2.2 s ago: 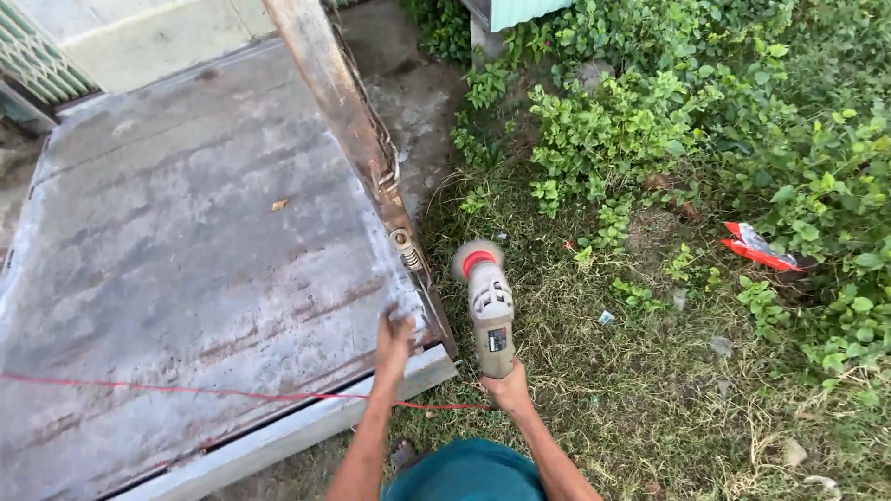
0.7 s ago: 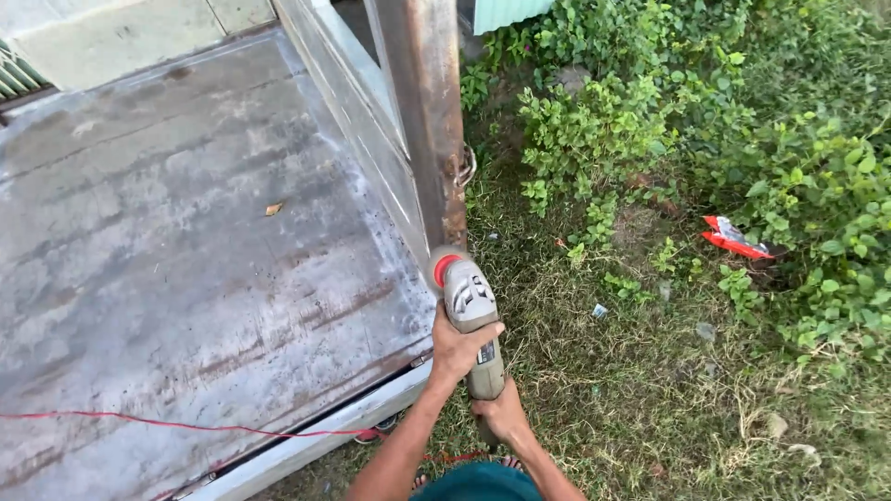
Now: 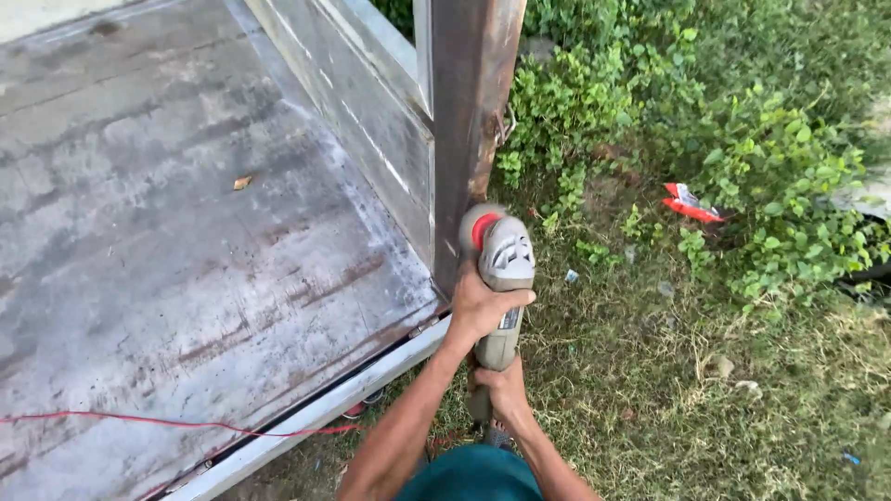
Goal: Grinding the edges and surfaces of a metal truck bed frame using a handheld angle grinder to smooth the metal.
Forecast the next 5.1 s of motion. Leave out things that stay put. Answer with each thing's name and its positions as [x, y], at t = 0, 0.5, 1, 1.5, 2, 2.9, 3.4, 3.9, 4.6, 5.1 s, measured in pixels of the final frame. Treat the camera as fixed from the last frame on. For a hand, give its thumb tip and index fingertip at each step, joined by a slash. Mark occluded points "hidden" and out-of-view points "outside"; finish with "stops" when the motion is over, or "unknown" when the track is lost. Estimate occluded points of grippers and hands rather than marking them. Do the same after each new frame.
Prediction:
angle grinder with red wire cup brush: [501, 285] [498, 286] [463, 288] [476, 285] [488, 287] [485, 266] [459, 288] [514, 261] [499, 259] [496, 236]
left hand: [531, 297]/[486, 253] [516, 294]/[507, 263] [482, 299]/[460, 261] [510, 307]/[469, 277] [525, 316]/[481, 281] [508, 294]/[482, 262] [492, 306]/[448, 272] [565, 289]/[513, 256] [549, 278]/[500, 250] [555, 261]/[499, 226]
right hand: [473, 377]/[475, 364] [491, 376]/[494, 367] [465, 370]/[468, 355] [445, 355]/[449, 328] [447, 377]/[458, 319] [395, 363]/[387, 329] [425, 384]/[415, 362] [480, 328]/[486, 307] [487, 323]/[488, 310] [472, 301]/[476, 284]

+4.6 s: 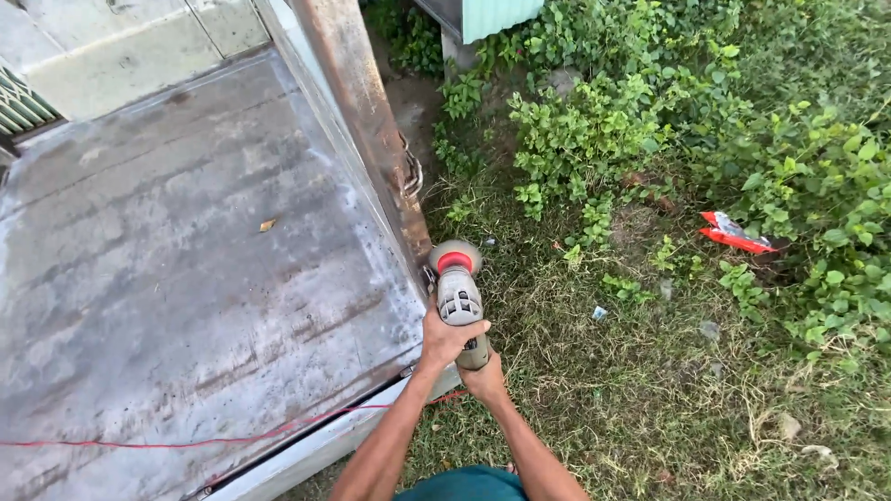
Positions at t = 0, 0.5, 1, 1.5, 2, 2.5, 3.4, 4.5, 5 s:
angle grinder with red wire cup brush: [461, 303] [453, 280] [459, 290] [464, 299] [469, 304] [468, 304] [435, 326] [429, 320] [418, 308]
left hand: [492, 326]/[452, 296] [487, 310]/[441, 272] [490, 316]/[446, 286] [494, 321]/[452, 295] [496, 330]/[460, 304] [496, 328]/[459, 303] [472, 346]/[431, 325] [466, 337]/[428, 323] [450, 326]/[411, 312]
right hand: [456, 370]/[461, 355] [440, 346]/[449, 328] [436, 359]/[457, 339] [457, 369]/[473, 349] [469, 375]/[479, 360] [469, 370]/[476, 356] [425, 383]/[429, 368] [422, 392]/[427, 366] [406, 379]/[408, 344]

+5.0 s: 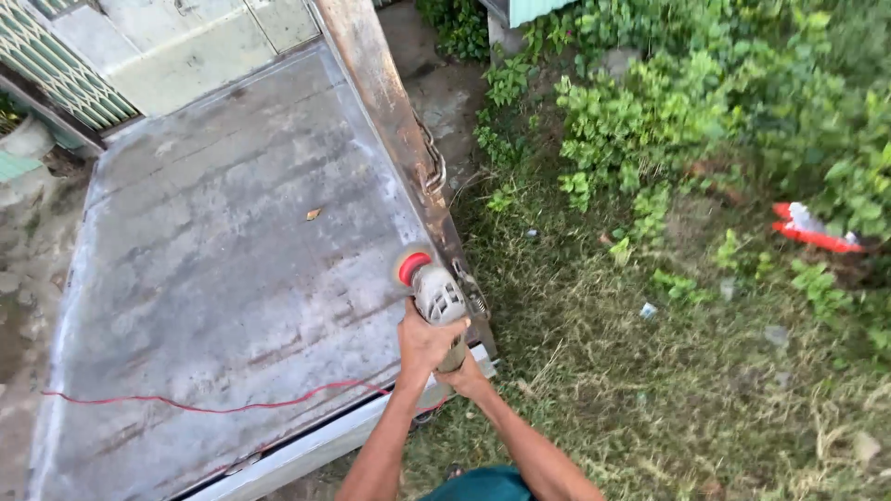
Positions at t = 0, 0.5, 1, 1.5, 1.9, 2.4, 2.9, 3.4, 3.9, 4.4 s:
angle grinder with red wire cup brush: [439, 302] [427, 296] [440, 268] [415, 308] [422, 300] [420, 295] [414, 293] [448, 310] [458, 306] [455, 309]
left hand: [468, 324]/[430, 307] [451, 323]/[419, 292] [470, 299]/[429, 263] [449, 328]/[410, 294] [453, 318]/[418, 288] [455, 318]/[417, 284] [451, 315]/[413, 291] [478, 331]/[433, 300] [483, 336]/[449, 301] [478, 356]/[447, 303]
right hand: [425, 370]/[429, 336] [418, 359]/[428, 336] [424, 334]/[438, 296] [423, 362]/[428, 349] [424, 372]/[437, 346] [415, 362]/[427, 333] [399, 369]/[420, 340] [425, 399]/[419, 377] [400, 399]/[390, 378] [406, 397]/[401, 350]

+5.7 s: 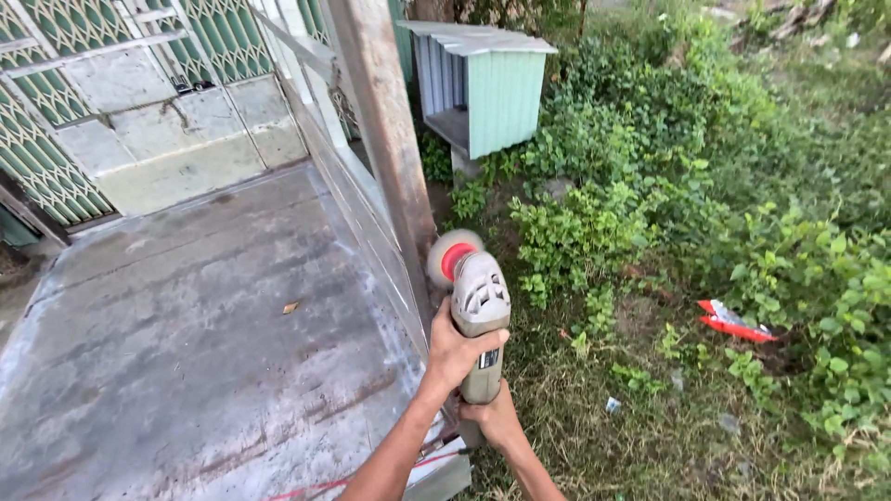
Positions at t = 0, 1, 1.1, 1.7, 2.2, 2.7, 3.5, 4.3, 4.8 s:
angle grinder with red wire cup brush: [479, 309] [398, 14] [412, 75] [495, 288] [472, 278] [407, 301] [411, 325] [424, 310] [420, 324]
left hand: [505, 332]/[473, 296] outside unknown
right hand: [457, 410]/[460, 394] [378, 122]/[384, 100] [385, 168]/[390, 146] [461, 376]/[468, 363] [450, 356]/[457, 343] [424, 374]/[427, 356] [417, 398]/[425, 377] [399, 398]/[407, 355] [405, 405]/[412, 388]

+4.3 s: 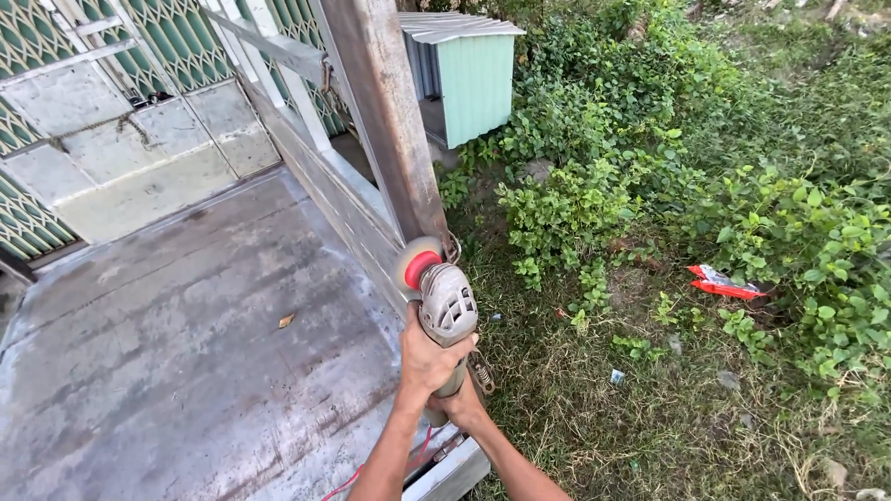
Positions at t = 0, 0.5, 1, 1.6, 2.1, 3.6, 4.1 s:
angle grinder with red wire cup brush: [445, 309] [441, 323] [382, 221] [334, 92] [366, 398] [370, 424] [472, 356]
left hand: [477, 339]/[434, 305] [473, 349]/[437, 309] [415, 250]/[406, 209] [365, 107]/[351, 59] [394, 426]/[393, 384] [388, 481]/[372, 429] [517, 293]/[477, 275]
right hand: [428, 401]/[430, 357] [434, 408]/[438, 389] [402, 308]/[411, 290] [375, 235]/[388, 198] [425, 474]/[412, 426] [410, 176]/[414, 192] [471, 246]/[464, 266]

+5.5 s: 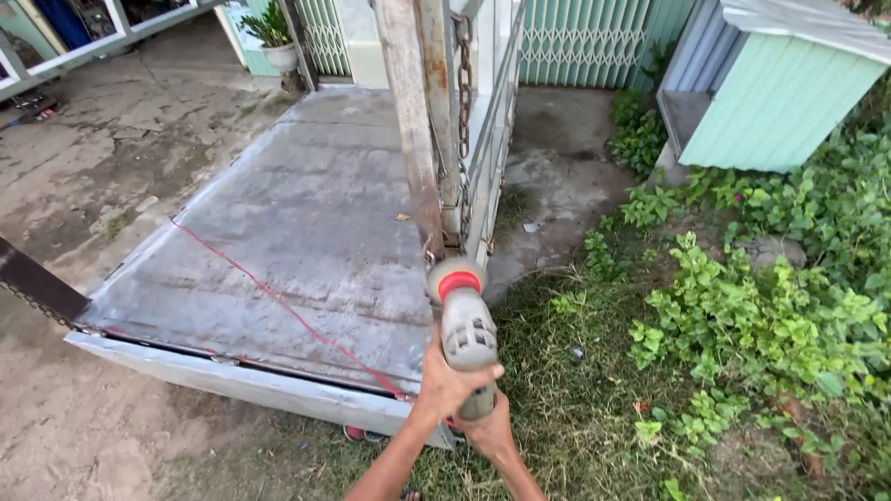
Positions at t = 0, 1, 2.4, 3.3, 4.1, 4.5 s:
angle grinder with red wire cup brush: [468, 337] [477, 329] [474, 397] [458, 394] [468, 402] [473, 402]
left hand: [503, 371]/[462, 319] [509, 360]/[500, 336] [503, 402]/[485, 395] [482, 404]/[469, 394] [485, 413]/[477, 407] [490, 413]/[481, 406]
right hand: [448, 417]/[458, 390] [470, 429]/[452, 413] [446, 455]/[445, 446] [450, 457]/[443, 444] [452, 461]/[453, 457] [454, 453]/[453, 455]

